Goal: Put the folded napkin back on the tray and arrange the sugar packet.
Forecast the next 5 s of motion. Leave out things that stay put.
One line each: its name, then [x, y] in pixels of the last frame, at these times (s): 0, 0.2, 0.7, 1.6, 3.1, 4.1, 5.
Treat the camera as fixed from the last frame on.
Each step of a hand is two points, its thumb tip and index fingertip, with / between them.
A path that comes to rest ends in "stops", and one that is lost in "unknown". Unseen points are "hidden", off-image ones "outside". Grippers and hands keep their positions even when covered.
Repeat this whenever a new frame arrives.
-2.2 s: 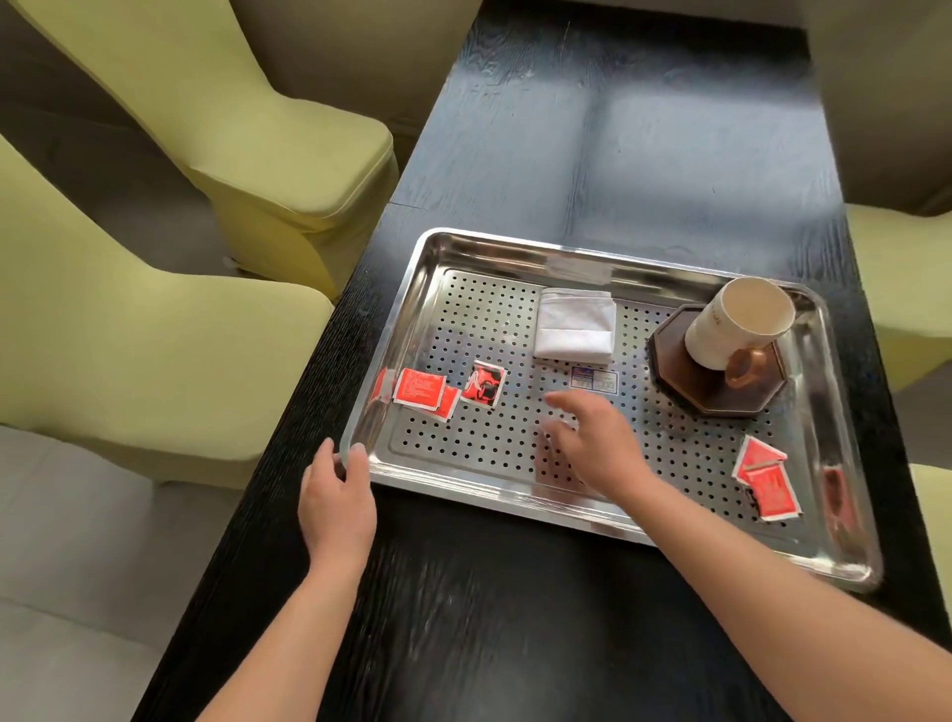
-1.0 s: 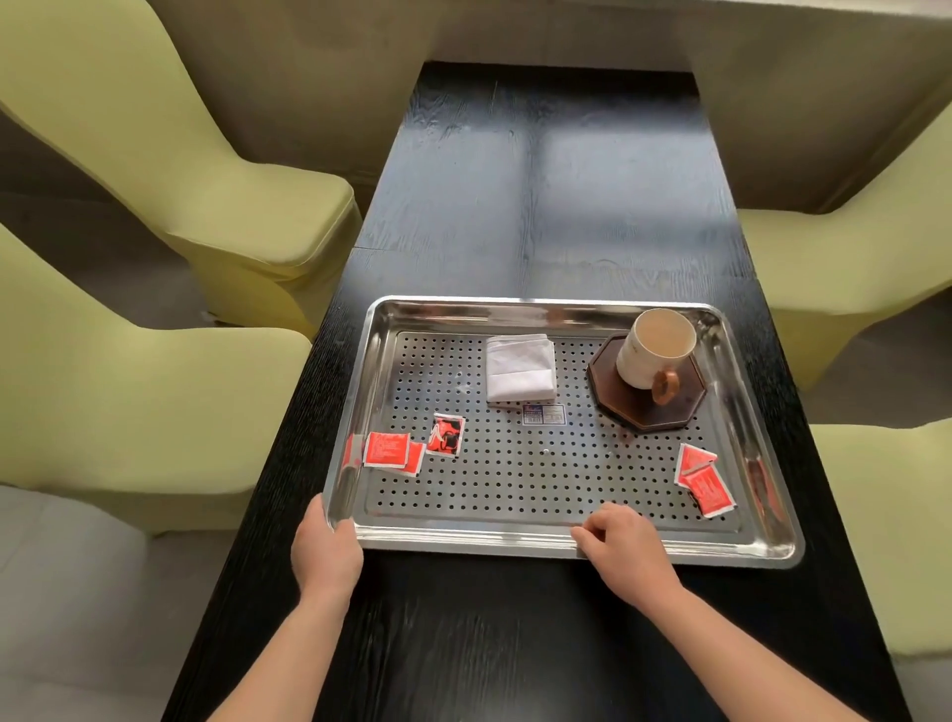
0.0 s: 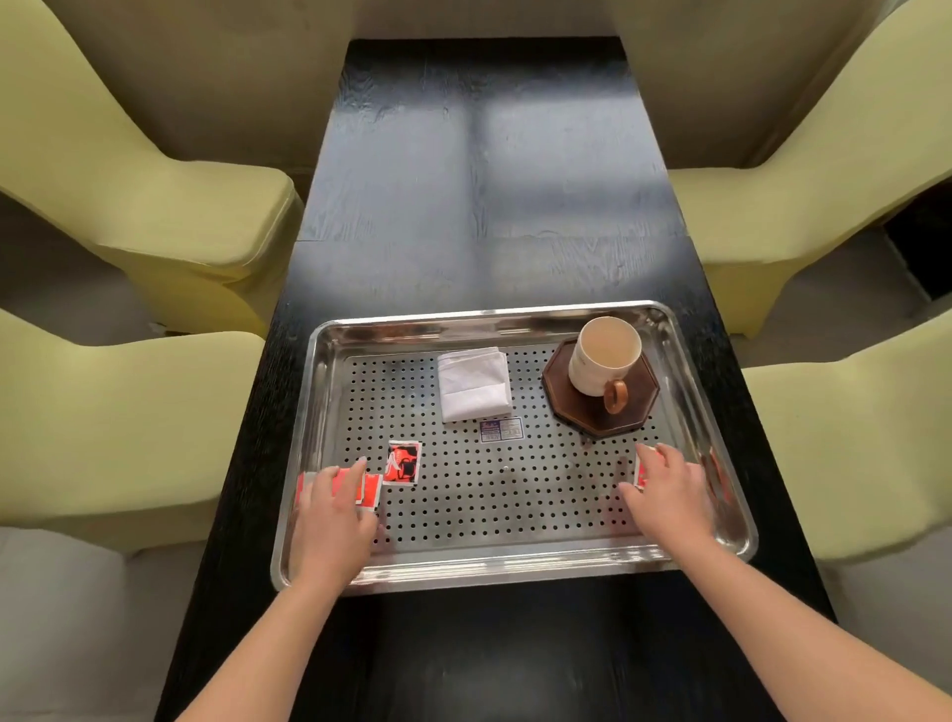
folded white napkin: [474, 384] [474, 384] [474, 384] [474, 384] [474, 384] [451, 383] [357, 368]
pair of red sugar packets: [351, 487] [352, 484] [404, 490] [446, 505] [464, 532] stops
pair of red sugar packets: [646, 467] [650, 464] [540, 492] [489, 518] [499, 531] stops
red and black sugar packet: [402, 462] [402, 462] [434, 440] [454, 484] [479, 496] stops
left hand: [365, 509]/[358, 459] [381, 500]/[370, 449] [437, 525]/[429, 469] [443, 518]/[440, 477] [443, 523]/[448, 485] [354, 508]/[312, 463] [353, 510]/[314, 467]
right hand: [622, 482]/[640, 443] [631, 486]/[647, 443] [527, 509]/[535, 480] [485, 509]/[465, 490] [496, 514]/[499, 490] [486, 394]/[505, 393] [390, 378]/[409, 370]

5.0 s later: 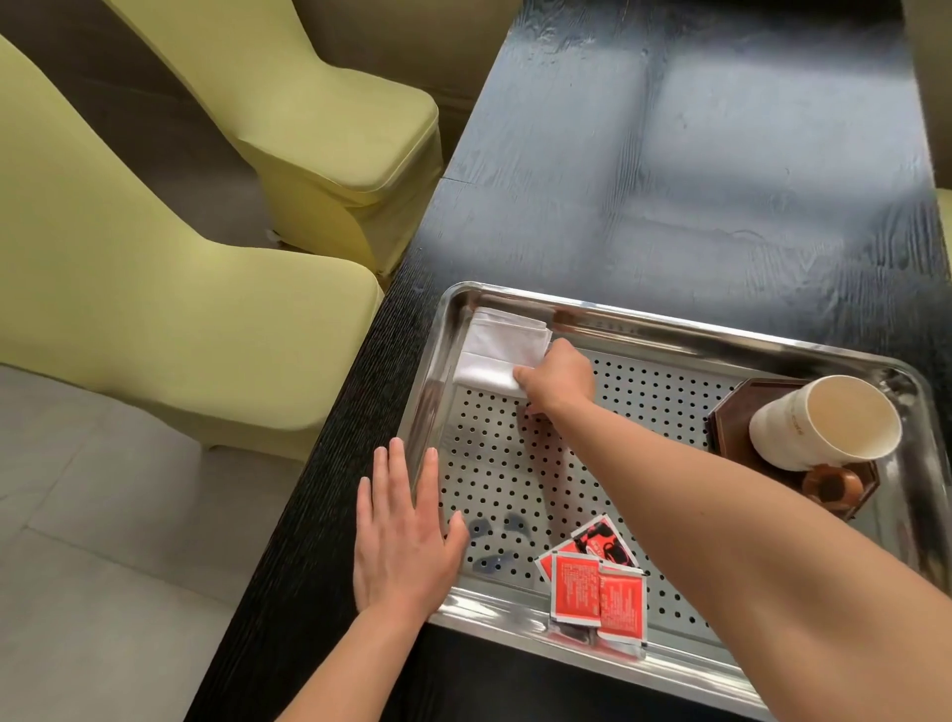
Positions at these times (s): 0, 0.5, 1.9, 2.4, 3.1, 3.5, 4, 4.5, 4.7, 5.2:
cream mug with brown handle: [826, 424] [826, 424] [826, 424] [826, 424] [826, 424] [826, 424] [823, 424] [829, 422] [842, 416] [849, 414]
left hand: [453, 515]/[420, 451] [455, 515]/[422, 454] [455, 515]/[423, 458] [453, 517]/[422, 460] [448, 527]/[423, 460] [559, 547]/[550, 479] [773, 497]/[750, 436] [771, 493]/[801, 465] [782, 490]/[810, 460] [791, 492]/[810, 446]
right hand: [522, 368]/[545, 364] [515, 355]/[542, 330] [438, 413]/[454, 347] [462, 380]/[501, 325] [765, 539]/[761, 530] [870, 526]/[888, 517] [871, 514]/[880, 483] [866, 518]/[864, 492] [872, 520]/[867, 491] [862, 524]/[863, 493]

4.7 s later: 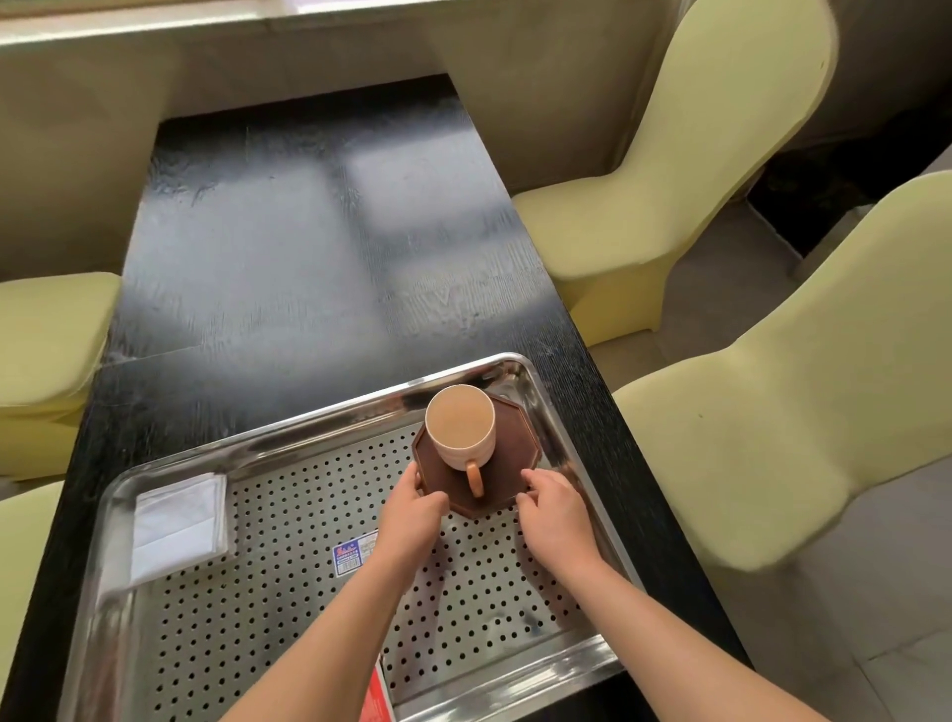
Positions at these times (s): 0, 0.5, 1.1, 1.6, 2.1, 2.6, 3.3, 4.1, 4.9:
cream mug with brown handle: [461, 426] [466, 421] [467, 422] [468, 423] [482, 425] stops
pair of red sugar packets: [320, 704] [320, 704] [320, 704] [320, 704] [320, 704] [320, 704] [320, 704] [323, 718] outside
left hand: [441, 513]/[454, 474] [450, 510]/[455, 460] [445, 511]/[441, 465] [447, 511]/[444, 461] [450, 510]/[451, 462] [447, 514]/[454, 474] [309, 681]/[312, 639] outside/[312, 681] outside
right hand: [526, 490]/[525, 464] [520, 497]/[521, 468] [508, 479]/[518, 463] [485, 460]/[498, 485] [494, 465]/[504, 487] [530, 504]/[532, 479] [419, 624]/[415, 598] [370, 684]/[368, 680] [363, 689]/[360, 646]

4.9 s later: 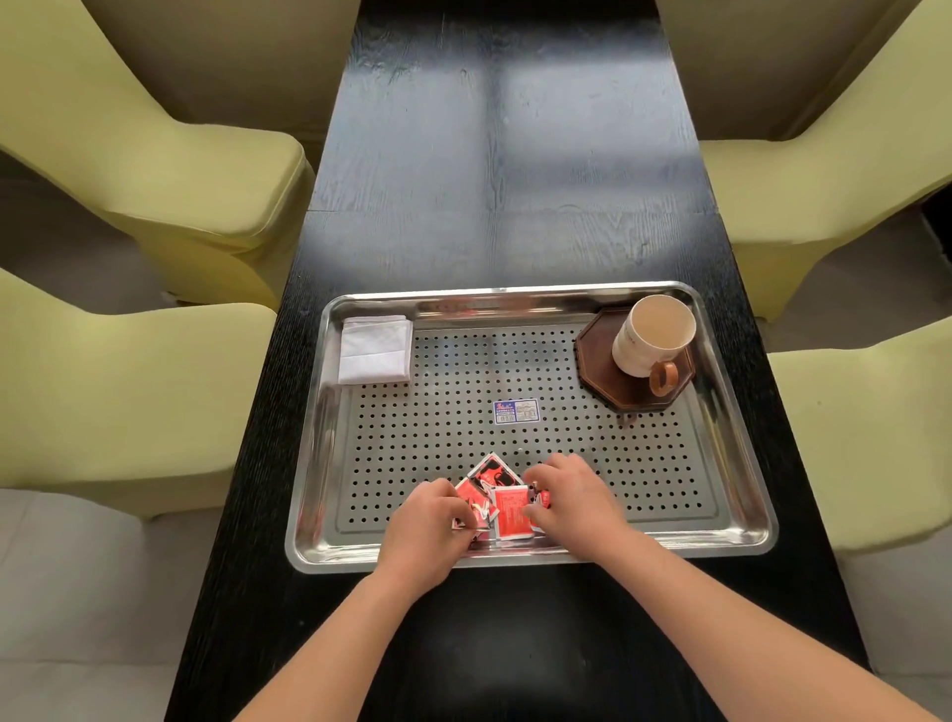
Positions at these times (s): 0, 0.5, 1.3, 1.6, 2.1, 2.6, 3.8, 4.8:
pair of red sugar packets: [470, 511] [468, 508] [476, 503] [469, 508] [450, 512] [473, 508] [482, 517] [480, 514]
pair of red sugar packets: [513, 512] [511, 513] [535, 512] [541, 511] [550, 508] hidden [540, 510] [534, 510]
left hand: [477, 525]/[477, 520] [460, 503]/[454, 474] [492, 506]/[466, 477] [464, 511]/[449, 486] [443, 515]/[441, 492] [464, 502]/[459, 498] [477, 504]/[476, 470] [460, 499]/[456, 472]
right hand: [521, 503]/[518, 475] [510, 513]/[508, 483] [552, 517]/[533, 513] [502, 489]/[492, 487] [464, 514]/[477, 501] [495, 512]/[503, 495] [548, 488]/[566, 474] [538, 504]/[562, 492]

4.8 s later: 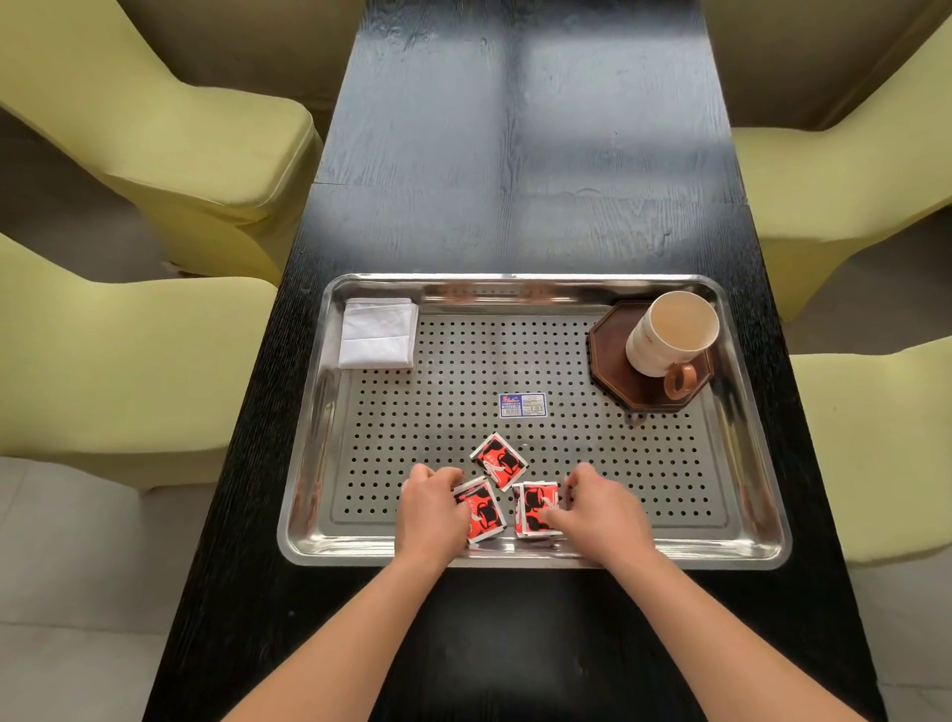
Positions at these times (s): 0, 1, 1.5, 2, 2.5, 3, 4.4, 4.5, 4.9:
pair of red sugar packets: [537, 509] [524, 509] stops
red and black sugar packet: [498, 460] [498, 460] [497, 455] [506, 450] [550, 441] [563, 506] [543, 504] [543, 504] [552, 508]
right hand: [542, 503]/[568, 492] [524, 497]/[536, 479] [511, 453]/[524, 439] [517, 437]/[521, 403] [544, 446]/[547, 428] [562, 498]/[566, 467] [520, 506]/[534, 483] [520, 505]/[534, 482] [549, 498]/[564, 474]

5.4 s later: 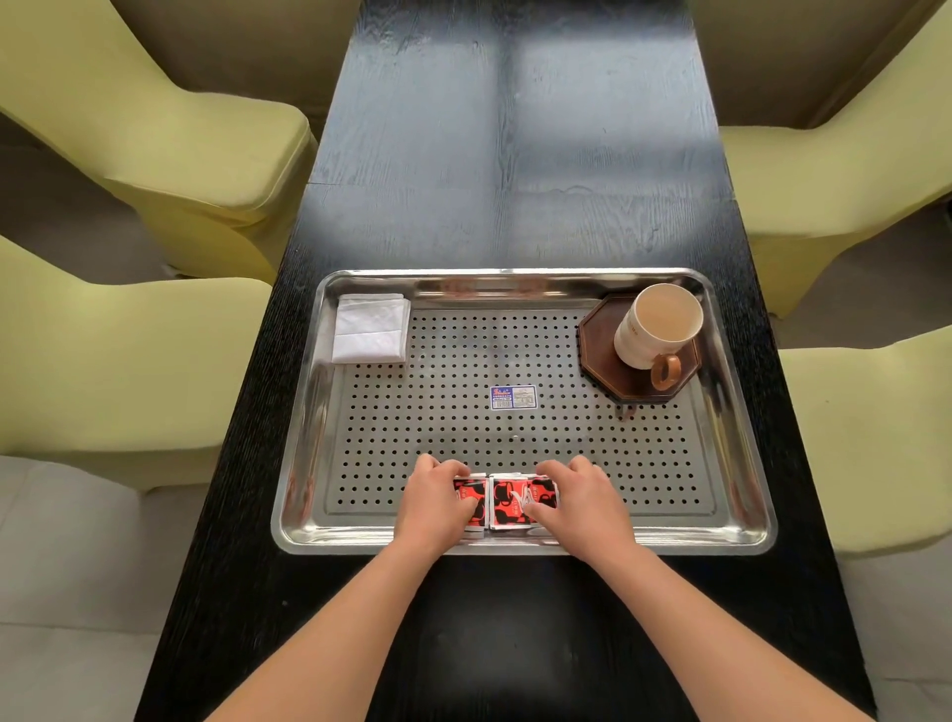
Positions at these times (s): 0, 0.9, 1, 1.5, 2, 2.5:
left hand: [472, 491]/[465, 464] [467, 488]/[467, 466] [467, 488]/[467, 467] [471, 486]/[468, 468] [454, 486]/[455, 460] [451, 490]/[454, 462]
right hand: [522, 498]/[536, 464] [491, 505]/[501, 471] [493, 505]/[502, 474] [491, 502]/[502, 476] [569, 485]/[569, 472] [561, 490]/[558, 475]

